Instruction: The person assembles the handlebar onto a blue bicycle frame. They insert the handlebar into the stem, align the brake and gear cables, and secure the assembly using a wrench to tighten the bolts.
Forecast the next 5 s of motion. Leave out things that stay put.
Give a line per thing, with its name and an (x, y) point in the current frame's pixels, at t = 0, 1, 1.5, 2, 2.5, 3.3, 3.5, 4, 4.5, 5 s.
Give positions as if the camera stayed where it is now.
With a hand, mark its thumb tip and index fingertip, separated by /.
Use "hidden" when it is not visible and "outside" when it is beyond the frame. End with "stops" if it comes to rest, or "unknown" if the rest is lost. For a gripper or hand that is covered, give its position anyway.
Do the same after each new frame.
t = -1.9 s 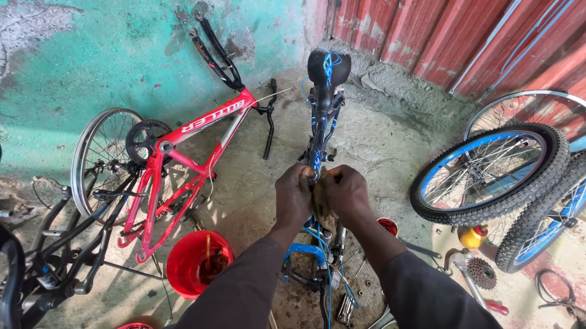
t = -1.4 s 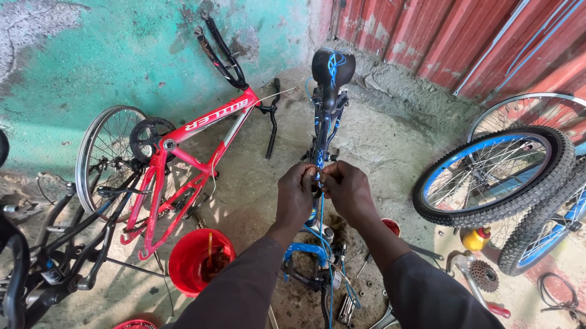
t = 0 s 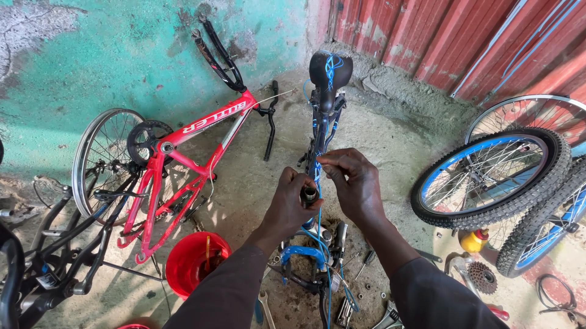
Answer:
metal headset locknut: (309, 193) (310, 193) (319, 183) (312, 192) stops
right hand: (327, 163)/(320, 156) (326, 178)/(321, 173) (326, 178)/(323, 178) (320, 185)/(315, 185) (310, 195)/(316, 187) (303, 197)/(315, 189) stops

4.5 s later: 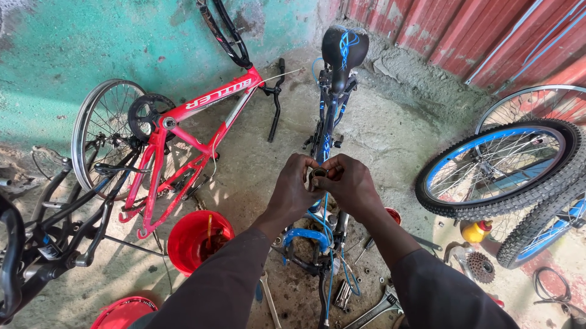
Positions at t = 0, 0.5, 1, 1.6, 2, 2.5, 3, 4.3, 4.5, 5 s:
left hand: (320, 182)/(316, 168) (321, 183)/(316, 168) (324, 184)/(314, 171) (306, 175)/(308, 157) (319, 159)/(324, 138) (282, 175)/(293, 176) (324, 197)/(311, 165) (323, 189)/(317, 175) stops
right hand: (312, 180)/(323, 172) (313, 183)/(323, 173) (314, 181)/(323, 171) (336, 176)/(326, 175) (326, 175)/(320, 157) (333, 166)/(332, 169) (320, 183)/(332, 180) (316, 182)/(314, 164) (316, 180)/(315, 165) (312, 178)/(319, 167)

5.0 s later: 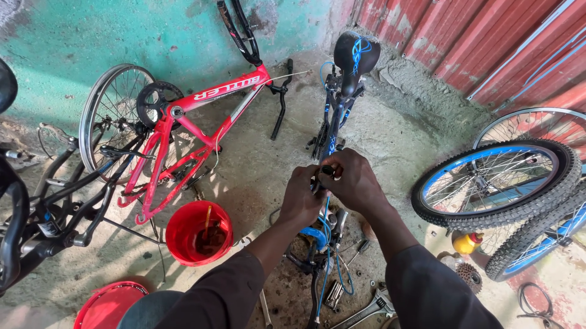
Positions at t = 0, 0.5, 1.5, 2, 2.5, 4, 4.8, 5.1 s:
right hand: (319, 176)/(325, 166) (323, 177)/(320, 160) (320, 176)/(319, 160) (320, 179)/(320, 162) (318, 179)/(327, 170) (321, 180)/(326, 166) (317, 182)/(331, 160) (319, 176)/(339, 177)

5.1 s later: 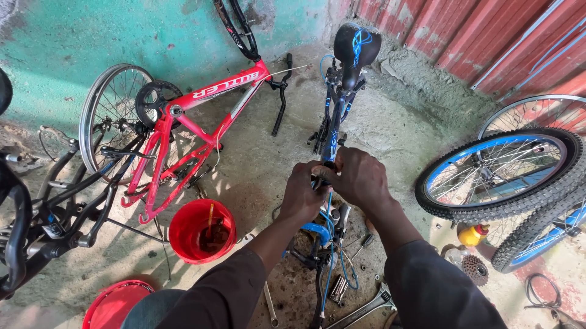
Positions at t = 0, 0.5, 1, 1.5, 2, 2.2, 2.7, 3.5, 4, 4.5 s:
left hand: (328, 182)/(323, 167) (331, 213)/(316, 202) (310, 168)/(318, 165) (342, 190)/(330, 166) (332, 185)/(327, 164) (333, 185)/(328, 163) (341, 183)/(336, 160) (337, 182)/(329, 161) (336, 182)/(329, 161) (336, 182)/(334, 164)
right hand: (319, 171)/(340, 171) (325, 169)/(349, 173) (333, 172)/(347, 167) (334, 176)/(337, 152) (325, 173)/(330, 162) (327, 169)/(343, 165) (327, 173)/(334, 165) (341, 173)/(324, 161) (337, 172)/(331, 163) (329, 173)/(344, 169)

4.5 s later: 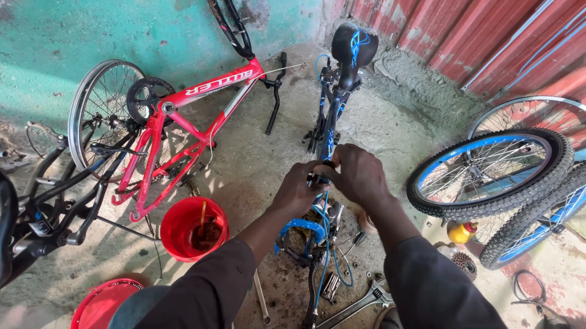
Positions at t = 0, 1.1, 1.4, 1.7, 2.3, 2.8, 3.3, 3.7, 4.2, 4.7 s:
large adjustable wrench: (353, 309) (353, 309) (353, 309) (353, 309) (353, 309) (353, 309) (355, 302) (368, 305) (386, 208) (371, 142)
blue bicycle frame with black saddle: (331, 122) (331, 122) (332, 122) (332, 124) (336, 126) (334, 142) (330, 140) (330, 131) (328, 126) (329, 123)
left hand: (328, 180)/(327, 162) (328, 180)/(326, 161) (328, 179)/(322, 159) (330, 194)/(312, 172) (325, 203)/(308, 194) (334, 201)/(313, 208) (332, 197)/(312, 206) (329, 197)/(311, 202) (328, 201)/(310, 210) (327, 197)/(313, 204)
right hand: (321, 170)/(336, 166) (319, 171)/(336, 167) (322, 172)/(323, 161) (334, 175)/(323, 160) (324, 178)/(324, 165) (379, 266)/(377, 261) (347, 308)/(353, 324) (359, 310)/(362, 309) (400, 186)/(401, 217) (371, 150)/(390, 166)

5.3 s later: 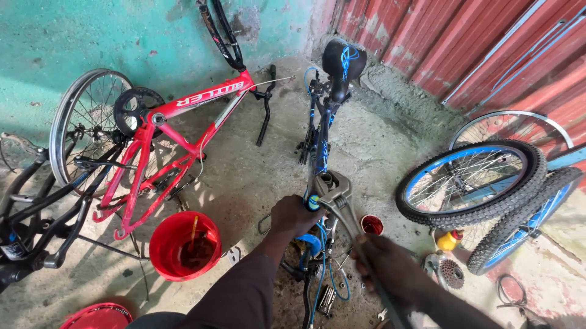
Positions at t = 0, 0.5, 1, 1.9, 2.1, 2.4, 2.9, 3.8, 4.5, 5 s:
large adjustable wrench: (369, 258) (302, 273) (409, 252) (408, 241) (409, 242) (373, 259) (376, 280) outside stops
black handlebar with stem and blue cables: (309, 283) (309, 283) (309, 283) (309, 283) (309, 283) (309, 283) (309, 283) (308, 302) outside (432, 290)
left hand: (327, 209)/(307, 220) (296, 210)/(295, 213) (323, 206)/(302, 217) (322, 205)/(301, 217) (323, 204)/(302, 218) (326, 208)/(304, 217) (325, 206)/(304, 218) (324, 207)/(303, 219) (322, 206)/(300, 217) (327, 208)/(304, 214)
right hand: (360, 235)/(354, 257) (306, 237)/(290, 251) (376, 216)/(373, 242) (376, 221)/(371, 236) (372, 219)/(365, 237) (355, 231)/(339, 246) (367, 253)/(351, 266) (317, 311)/(314, 313) (342, 307)/(341, 309) (433, 255)/(433, 258)

